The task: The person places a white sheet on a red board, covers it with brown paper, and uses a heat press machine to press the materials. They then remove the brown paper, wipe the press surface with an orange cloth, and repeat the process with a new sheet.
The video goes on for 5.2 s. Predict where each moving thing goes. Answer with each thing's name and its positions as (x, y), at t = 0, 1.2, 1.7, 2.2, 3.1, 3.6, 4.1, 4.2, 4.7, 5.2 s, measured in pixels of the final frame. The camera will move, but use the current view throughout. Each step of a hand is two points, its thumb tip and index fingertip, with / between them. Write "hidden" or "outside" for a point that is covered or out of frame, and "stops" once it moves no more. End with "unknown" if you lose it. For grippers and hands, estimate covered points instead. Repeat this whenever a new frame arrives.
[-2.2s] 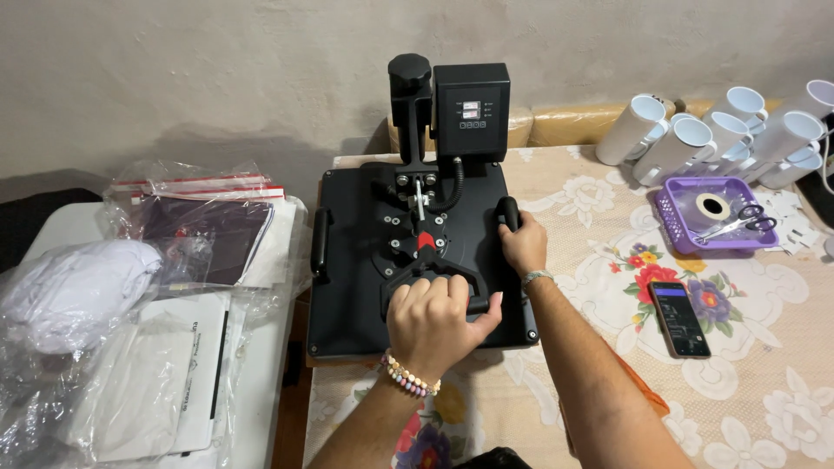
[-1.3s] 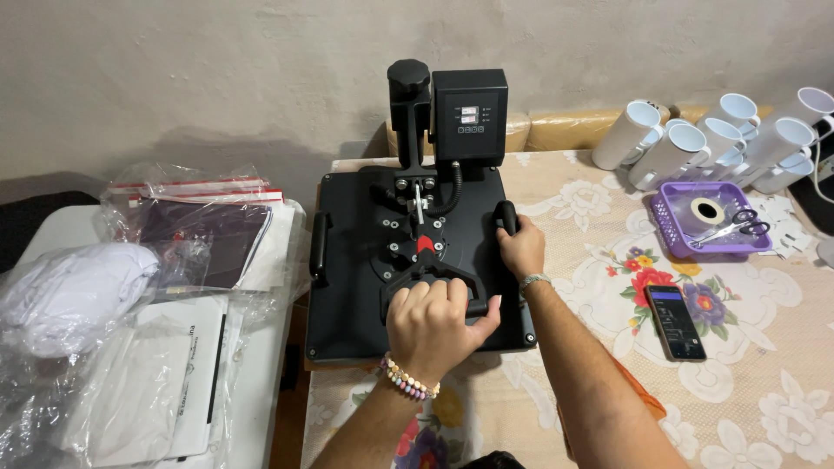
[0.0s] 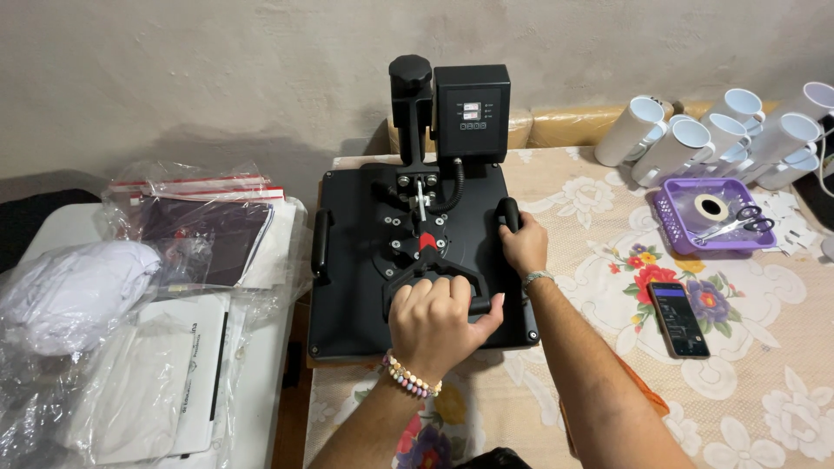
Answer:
left hand: (498, 298)/(458, 309) (497, 298)/(457, 310) (501, 298)/(457, 309) (501, 290)/(456, 311) (455, 302)/(424, 310) (436, 309)/(406, 315) (461, 302)/(426, 315) (459, 303)/(427, 316) (463, 301)/(435, 314) (497, 292)/(455, 307)

